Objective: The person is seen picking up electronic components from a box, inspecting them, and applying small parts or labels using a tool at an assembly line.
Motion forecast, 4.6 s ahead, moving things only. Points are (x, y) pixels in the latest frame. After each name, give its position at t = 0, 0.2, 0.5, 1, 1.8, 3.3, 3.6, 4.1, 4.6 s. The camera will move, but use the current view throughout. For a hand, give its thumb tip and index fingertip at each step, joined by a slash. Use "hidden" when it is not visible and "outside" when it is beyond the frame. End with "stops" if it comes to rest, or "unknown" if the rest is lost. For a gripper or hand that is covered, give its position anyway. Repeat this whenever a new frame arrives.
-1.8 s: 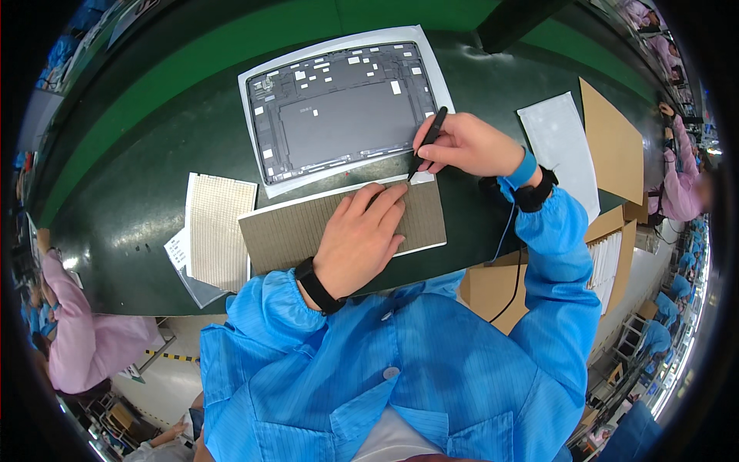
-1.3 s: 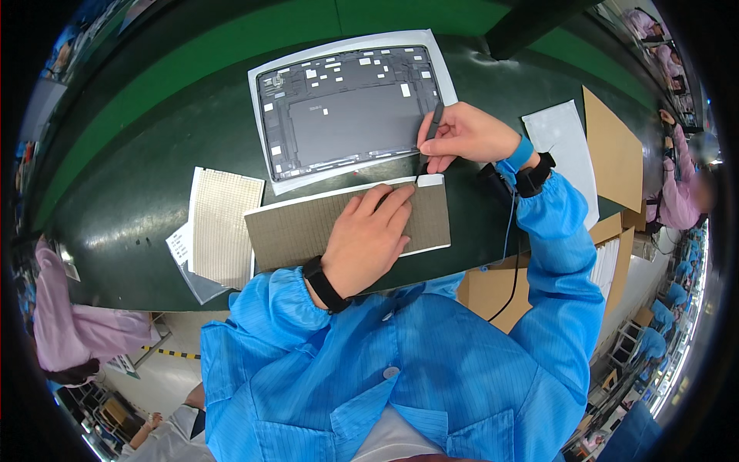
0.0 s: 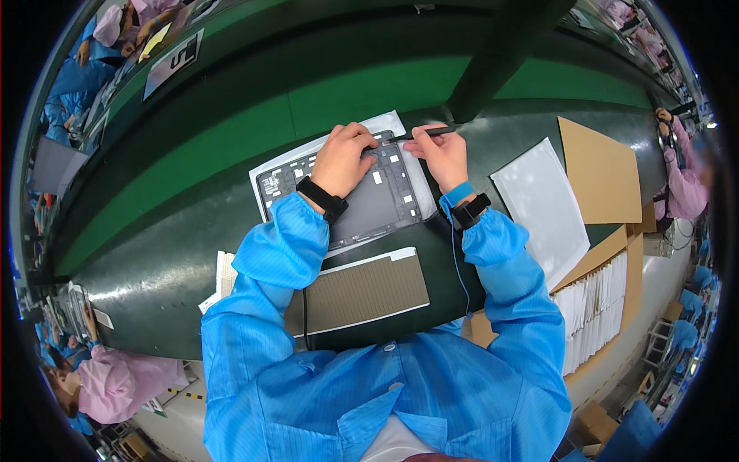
black tweezers: (425, 134) (425, 136) (423, 138) (424, 137) (423, 138) (428, 201) (283, 244) (265, 243) (264, 247)
left hand: (370, 159)/(373, 146) (371, 160)/(373, 148) (372, 161)/(373, 149) (373, 161)/(373, 149) (373, 160)/(385, 139) (255, 308)/(253, 302) (260, 292)/(253, 281) (260, 281)/(256, 266) (261, 281)/(256, 266)
right hand: (416, 130)/(417, 131) (417, 133)/(418, 135) (418, 133)/(418, 134) (417, 134)/(418, 135) (415, 137)/(417, 136) (425, 201)/(422, 193) (280, 252)/(278, 241) (262, 249)/(262, 240) (261, 253)/(260, 245)

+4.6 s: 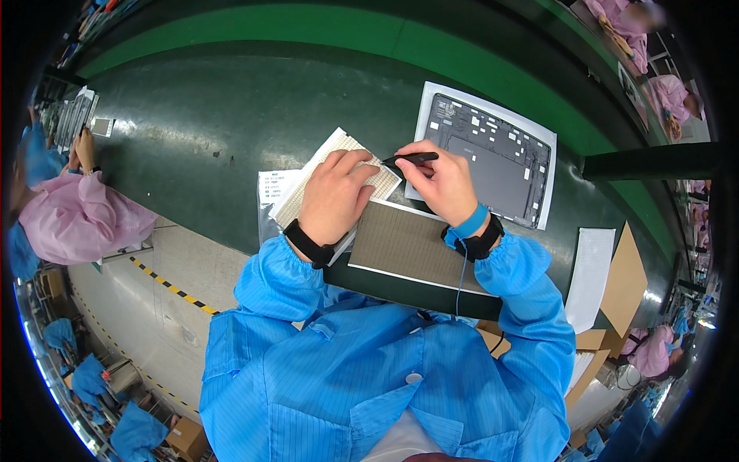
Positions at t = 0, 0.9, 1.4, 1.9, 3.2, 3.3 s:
black tweezers: (410, 158) (513, 188) (542, 163) (498, 115) stops
left hand: (367, 189)/(376, 171) (374, 183)/(381, 163) (453, 119)/(460, 112) (451, 125)/(458, 112) stops
right hand: (403, 163)/(405, 154) (510, 187)/(509, 182) (536, 162)/(537, 156) (493, 120)/(497, 111) stops

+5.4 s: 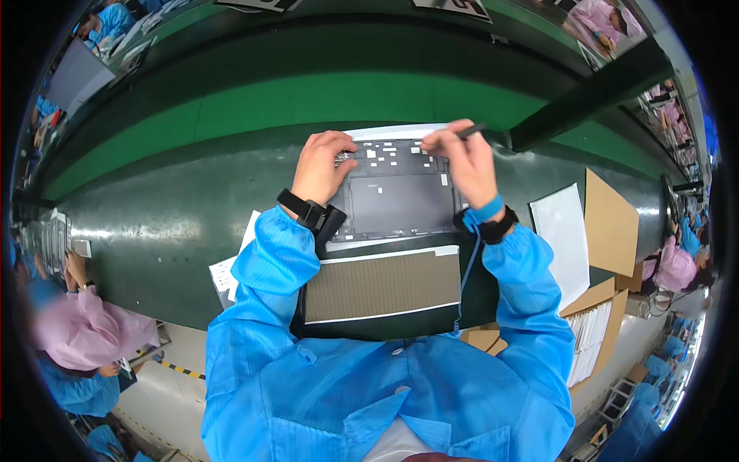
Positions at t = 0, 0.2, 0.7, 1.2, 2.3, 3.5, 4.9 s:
black tweezers: (460, 135) (494, 185) (486, 192) (480, 190) (489, 200) hidden hidden
dark gray tablet housing: (393, 189) (393, 189) (399, 186) (397, 180) (345, 83) (362, 70) (362, 70)
white protective sleeve: (394, 187) (394, 187) (400, 183) (397, 178) (344, 83) (365, 77) (365, 77)
left hand: (352, 164)/(355, 149) (349, 162)/(351, 147) (321, 202)/(319, 199) (320, 176)/(317, 174) (284, 68)/(289, 72) (331, 164)/(342, 175) (203, 345)/(208, 337)
right hand: (444, 135)/(438, 138) (490, 182)/(485, 184) (477, 193)/(480, 198) (470, 193)/(474, 198) (482, 195)/(479, 202) (357, 312)/(335, 285) (422, 269)/(414, 279)

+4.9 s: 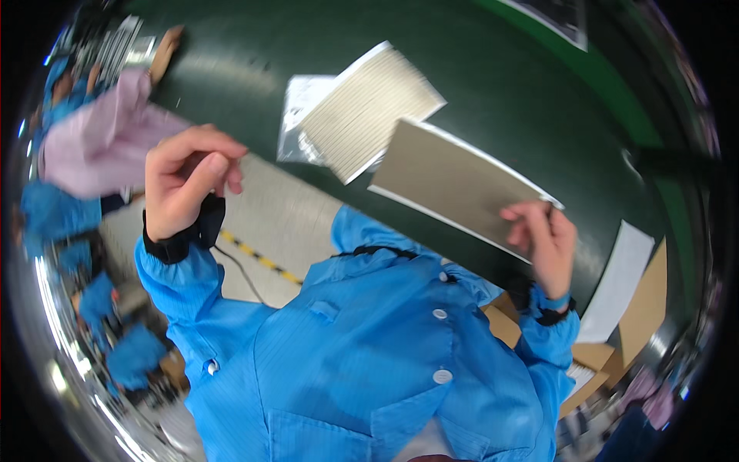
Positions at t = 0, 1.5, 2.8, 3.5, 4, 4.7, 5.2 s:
black tweezers: hidden (421, 82) (514, 359) (577, 329) (593, 349) (616, 277) (613, 271)
white protective sleeve: (618, 281) (618, 281) (618, 281) (614, 281) (575, 266) (580, 214) (566, 196)
left hand: (223, 158)/(236, 152) (140, 116)/(152, 96) (545, 293)/(539, 293) (564, 270)/(556, 271) (541, 246)/(549, 224) (509, 159)/(518, 152) (510, 136)/(518, 131)
right hand: (528, 207)/(511, 213) (390, 90)/(397, 79) (521, 350)/(512, 345) (580, 311)/(571, 307) (600, 332)/(598, 323) (615, 259)/(608, 249) (614, 251)/(606, 246)

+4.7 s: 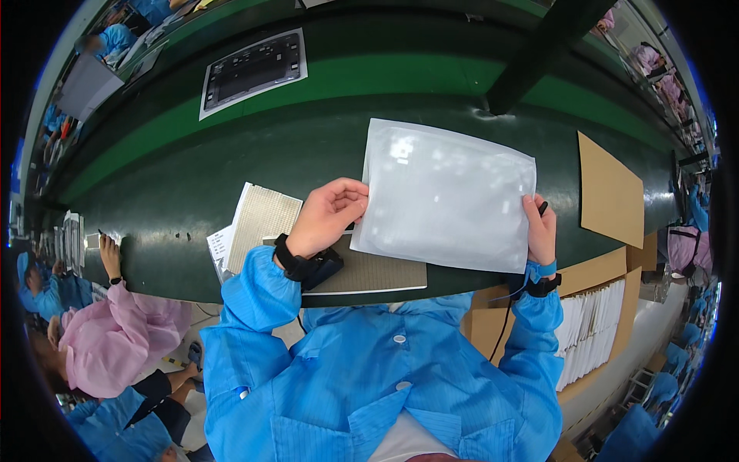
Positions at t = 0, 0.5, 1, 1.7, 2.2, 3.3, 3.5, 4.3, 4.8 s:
black tweezers: (542, 209) (537, 207) (501, 151) (489, 156) (493, 153) (429, 207) (428, 206) (414, 196) (465, 194)
white protective sleeve: (448, 196) (439, 191) (418, 158) (389, 159) stops
dark gray tablet housing: hidden (419, 191) (236, 187) (360, 142) (390, 152) stops
left hand: (364, 202)/(370, 192) (347, 189)/(356, 180) (167, 233)/(175, 221) (285, 138)/(295, 141) (324, 213)/(327, 209) (381, 260)/(395, 236) stops
right hand: (528, 197)/(518, 195) (523, 193)/(517, 195) (486, 143)/(489, 153) (477, 150)/(476, 157) (480, 148)/(479, 154) (425, 212)/(424, 203) (425, 210)/(424, 201) (410, 204)/(411, 199) (461, 192)/(461, 190)

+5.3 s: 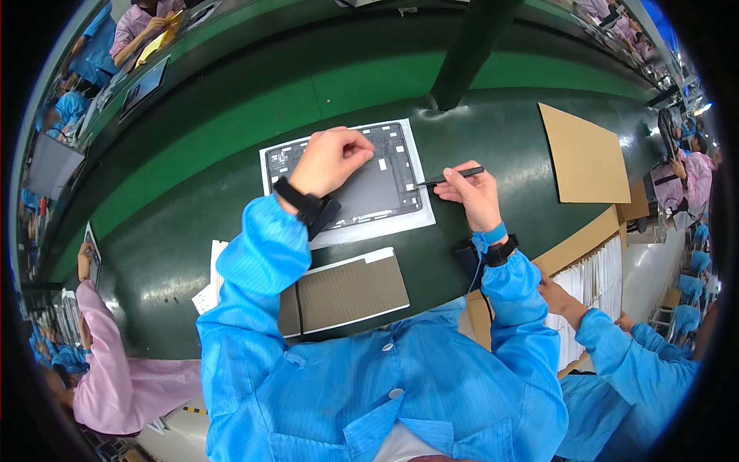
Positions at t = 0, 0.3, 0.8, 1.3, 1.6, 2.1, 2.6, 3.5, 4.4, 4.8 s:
black tweezers: (450, 177) (440, 143) (436, 136) (432, 130) (431, 130) (429, 132) (450, 132) (463, 148) (289, 224) (259, 230)
left hand: (368, 153)/(367, 148) (377, 158)/(383, 141) (375, 158)/(381, 141) unknown
right hand: (449, 171)/(451, 173) (436, 136)/(440, 139) unknown

